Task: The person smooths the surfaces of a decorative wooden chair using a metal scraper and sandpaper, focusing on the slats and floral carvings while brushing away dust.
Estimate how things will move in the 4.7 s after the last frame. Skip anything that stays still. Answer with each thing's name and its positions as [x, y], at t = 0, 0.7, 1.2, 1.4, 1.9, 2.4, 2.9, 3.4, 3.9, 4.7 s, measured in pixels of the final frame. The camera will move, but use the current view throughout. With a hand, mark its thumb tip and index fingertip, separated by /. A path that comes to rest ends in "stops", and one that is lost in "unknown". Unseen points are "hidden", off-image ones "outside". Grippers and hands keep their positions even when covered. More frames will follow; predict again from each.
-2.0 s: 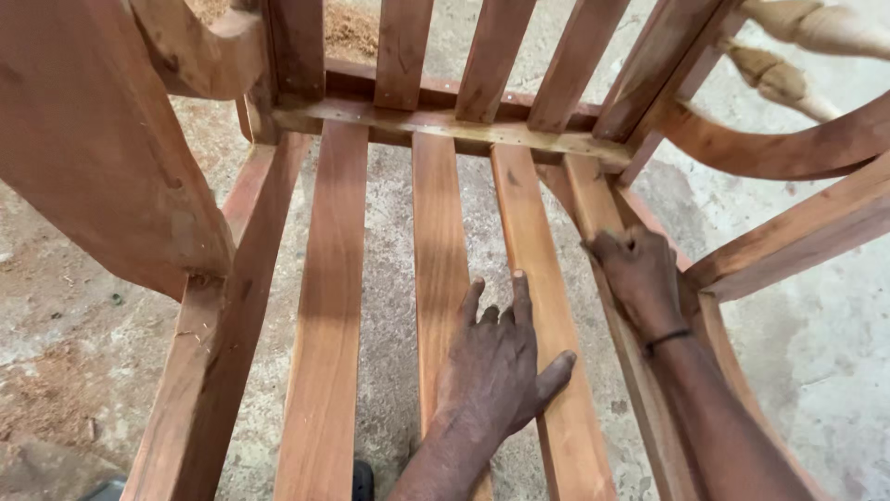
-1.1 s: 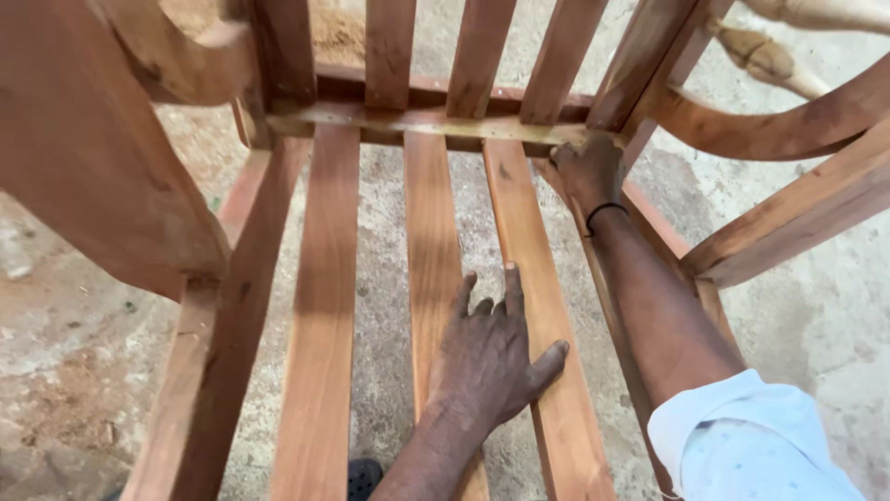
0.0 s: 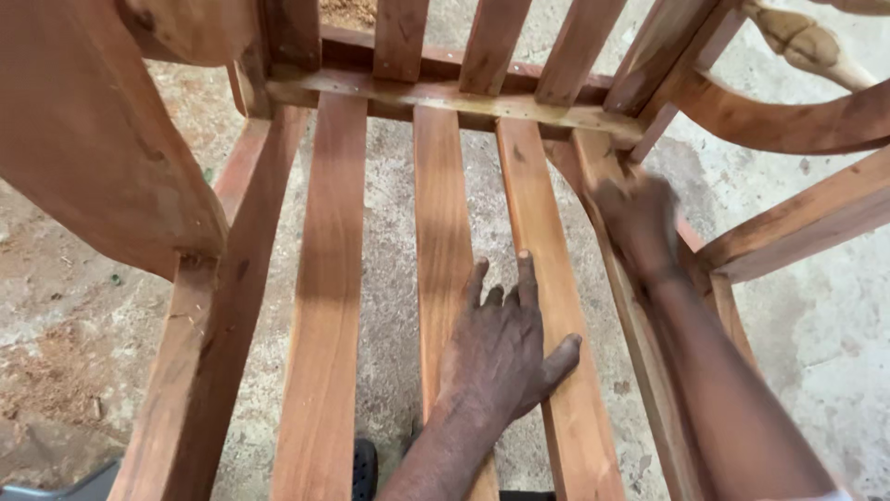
small metal scraper: [627, 189] [621, 171] [630, 221] [604, 159] [634, 219] [626, 187] [598, 139] [615, 157] [639, 233] [635, 197]
right hand: [598, 187]/[615, 209] [595, 169]/[608, 182] [603, 210]/[632, 239] [579, 166]/[602, 177] [606, 207]/[631, 243] [595, 185]/[619, 212] [574, 139]/[589, 144] [590, 159]/[606, 177] [612, 222]/[637, 253] [601, 193]/[618, 220]

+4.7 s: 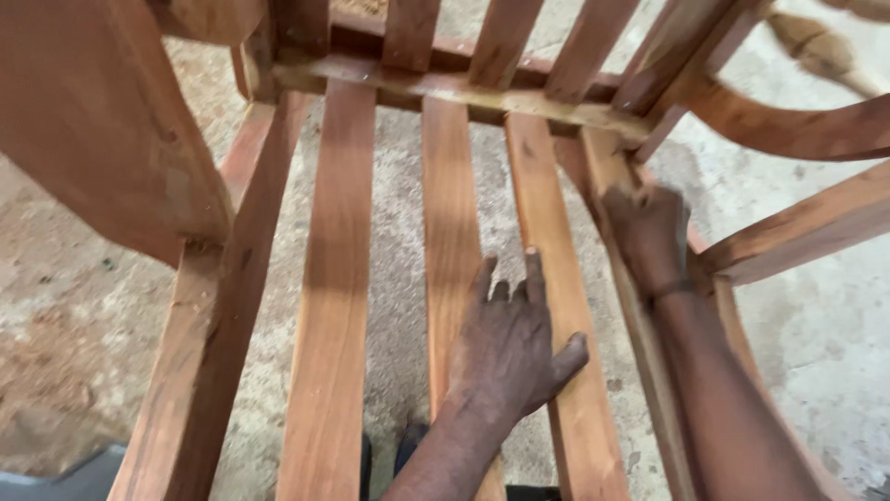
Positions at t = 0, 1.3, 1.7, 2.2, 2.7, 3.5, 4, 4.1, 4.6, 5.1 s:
small metal scraper: [636, 198] [647, 257] [615, 166] [666, 328] [608, 168] [609, 164] [653, 257] [619, 192] [636, 243] [603, 149]
right hand: [602, 193]/[617, 221] [614, 243]/[647, 282] [587, 162]/[613, 172] [634, 326]/[660, 352] [580, 164]/[604, 181] [581, 159]/[598, 166] [624, 250]/[647, 274] [589, 192]/[617, 203] [610, 229]/[637, 248] [584, 145]/[600, 137]

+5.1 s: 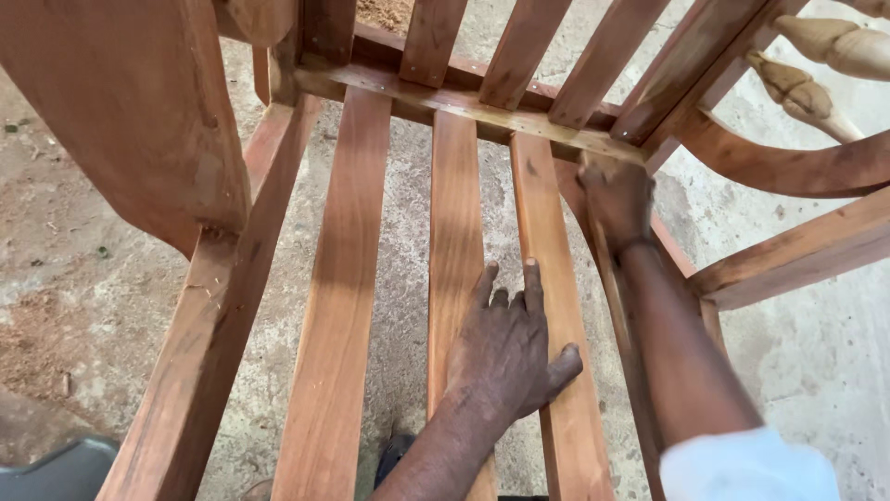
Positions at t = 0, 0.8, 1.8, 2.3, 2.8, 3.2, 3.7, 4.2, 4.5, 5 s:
small metal scraper: [605, 168] [625, 225] [614, 179] [610, 174] [620, 184] [608, 158] [635, 328] [625, 317] [622, 311] [611, 274]
left hand: [579, 345]/[526, 258] [574, 344]/[523, 258] [573, 348]/[522, 261] [574, 345]/[524, 260] [573, 347]/[522, 261] [573, 352]/[522, 263] [560, 337]/[511, 256] stops
right hand: [587, 163]/[603, 157] [601, 210]/[624, 241] [591, 173]/[605, 181] [592, 169]/[603, 181] [593, 175]/[611, 193] [581, 151]/[591, 161] [608, 316]/[637, 355] [598, 310]/[626, 338] [596, 297]/[622, 330] [583, 267]/[614, 292]

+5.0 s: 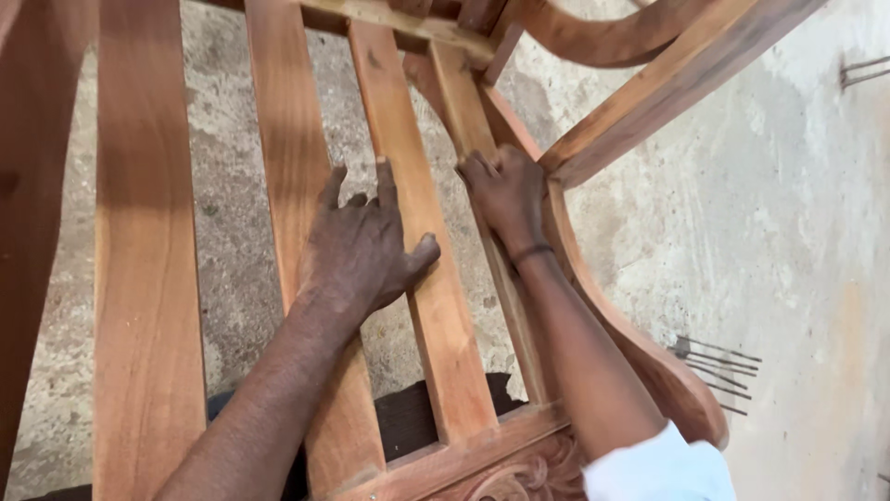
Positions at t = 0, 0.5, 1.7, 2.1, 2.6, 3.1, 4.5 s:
small metal scraper: [488, 163] [540, 299] [500, 154] [511, 191] [538, 268] [505, 162] [498, 157]
right hand: [461, 159]/[494, 180] [510, 293]/[525, 282] [472, 146]/[505, 178] [483, 186]/[516, 220] [512, 259]/[542, 288] [477, 156]/[513, 187] [466, 152]/[503, 180]

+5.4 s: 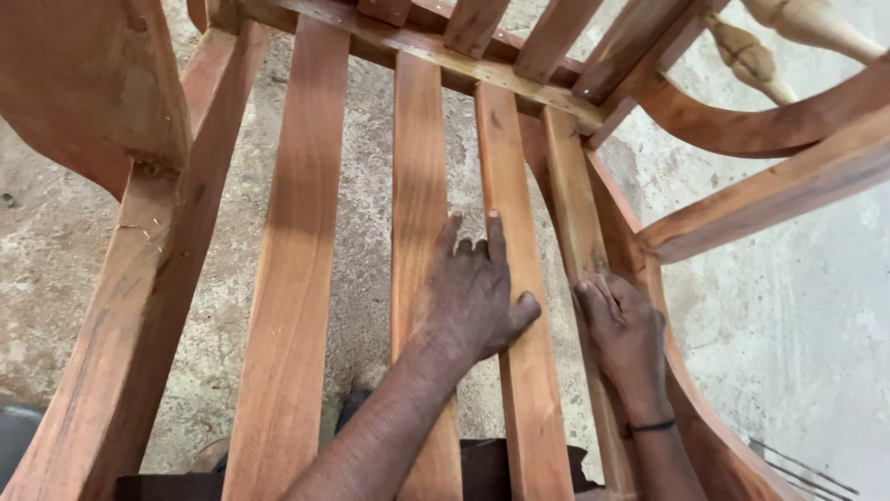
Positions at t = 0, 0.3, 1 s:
small metal scraper: [605, 294] [579, 168] [578, 167]
right hand: [587, 283]/[592, 277] [555, 161]/[570, 171] [556, 160]/[569, 169]

